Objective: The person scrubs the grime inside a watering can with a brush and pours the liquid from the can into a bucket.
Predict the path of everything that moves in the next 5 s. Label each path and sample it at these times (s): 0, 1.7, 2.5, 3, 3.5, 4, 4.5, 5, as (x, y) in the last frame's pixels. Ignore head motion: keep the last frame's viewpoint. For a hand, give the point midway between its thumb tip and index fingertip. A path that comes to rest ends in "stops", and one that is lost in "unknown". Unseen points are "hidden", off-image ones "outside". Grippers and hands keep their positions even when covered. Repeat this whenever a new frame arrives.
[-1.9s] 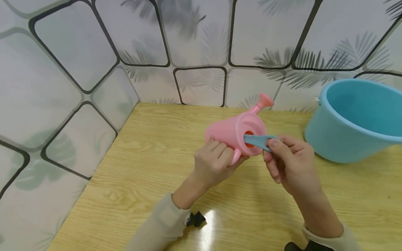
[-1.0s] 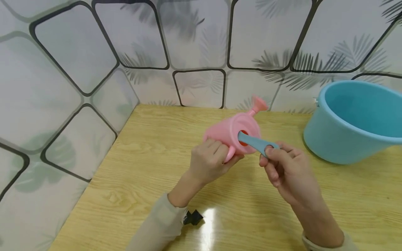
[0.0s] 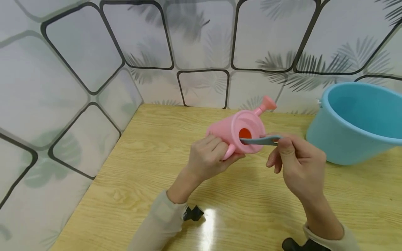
blue scrub brush: (253, 142) hidden (260, 125) (256, 132) (252, 138) (252, 144) (250, 134) (253, 137)
right hand: (273, 141) (259, 136) (251, 127) (253, 132) (272, 130) (270, 140) (255, 150) (260, 139)

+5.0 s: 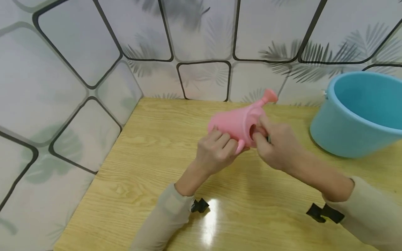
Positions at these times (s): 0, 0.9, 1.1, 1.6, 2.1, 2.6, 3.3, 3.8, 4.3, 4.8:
blue scrub brush: (256, 131) (262, 135) (263, 134) (261, 136) (260, 134) (262, 133) (269, 132) (278, 130) (283, 128) (286, 126)
right hand: (263, 134) (275, 131) (275, 135) (266, 143) (270, 141) (271, 139) (284, 136) (295, 134) (302, 131) (307, 129)

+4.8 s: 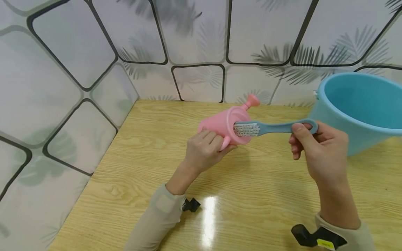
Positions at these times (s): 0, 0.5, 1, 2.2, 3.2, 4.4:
pink watering can: (226, 125) (225, 126) (222, 127) (223, 124) (218, 121) (214, 120)
blue scrub brush: (274, 128) (277, 128) (269, 134) (261, 131) (285, 123) (279, 126)
left hand: (226, 147) (225, 149) (222, 149) (220, 145) (212, 144) (208, 141)
right hand: (295, 131) (300, 132) (287, 143) (275, 138) (285, 138) (282, 141)

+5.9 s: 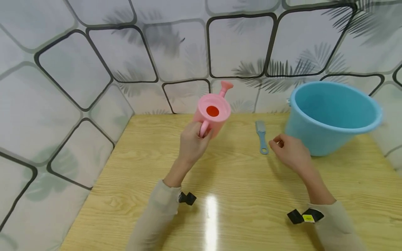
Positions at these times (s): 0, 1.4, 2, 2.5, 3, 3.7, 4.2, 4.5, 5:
pink watering can: (212, 115) (265, 88) (271, 88) (275, 87) (275, 88) (276, 87) (277, 86) stops
light blue plastic bucket: (332, 117) (325, 119) (318, 121) (309, 124) stops
left hand: (207, 132) (258, 106) (265, 105) (274, 102) stops
right hand: (270, 142) (382, 91) (362, 96) (349, 95) (364, 103) (359, 109) stops

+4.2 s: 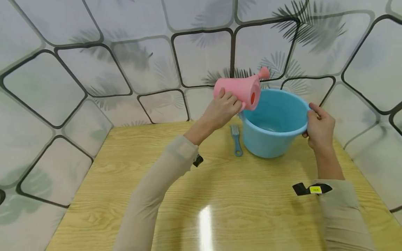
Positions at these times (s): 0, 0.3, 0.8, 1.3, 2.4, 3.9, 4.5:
pink watering can: (238, 92) (238, 92) (239, 91) (241, 90) (243, 90) (256, 85) (262, 84)
left hand: (236, 104) (237, 104) (237, 105) (238, 104) (238, 104) (247, 99) (251, 99)

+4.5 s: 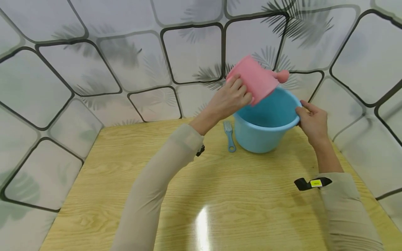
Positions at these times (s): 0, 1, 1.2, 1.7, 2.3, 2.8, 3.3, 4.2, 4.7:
pink watering can: (253, 79) (261, 73) (261, 74) (265, 69) (273, 69) (281, 75) (278, 74) (270, 81) (272, 83)
left hand: (242, 95) (249, 91) (249, 91) (253, 88) (259, 85) (267, 88) (262, 88) (254, 94) (255, 94)

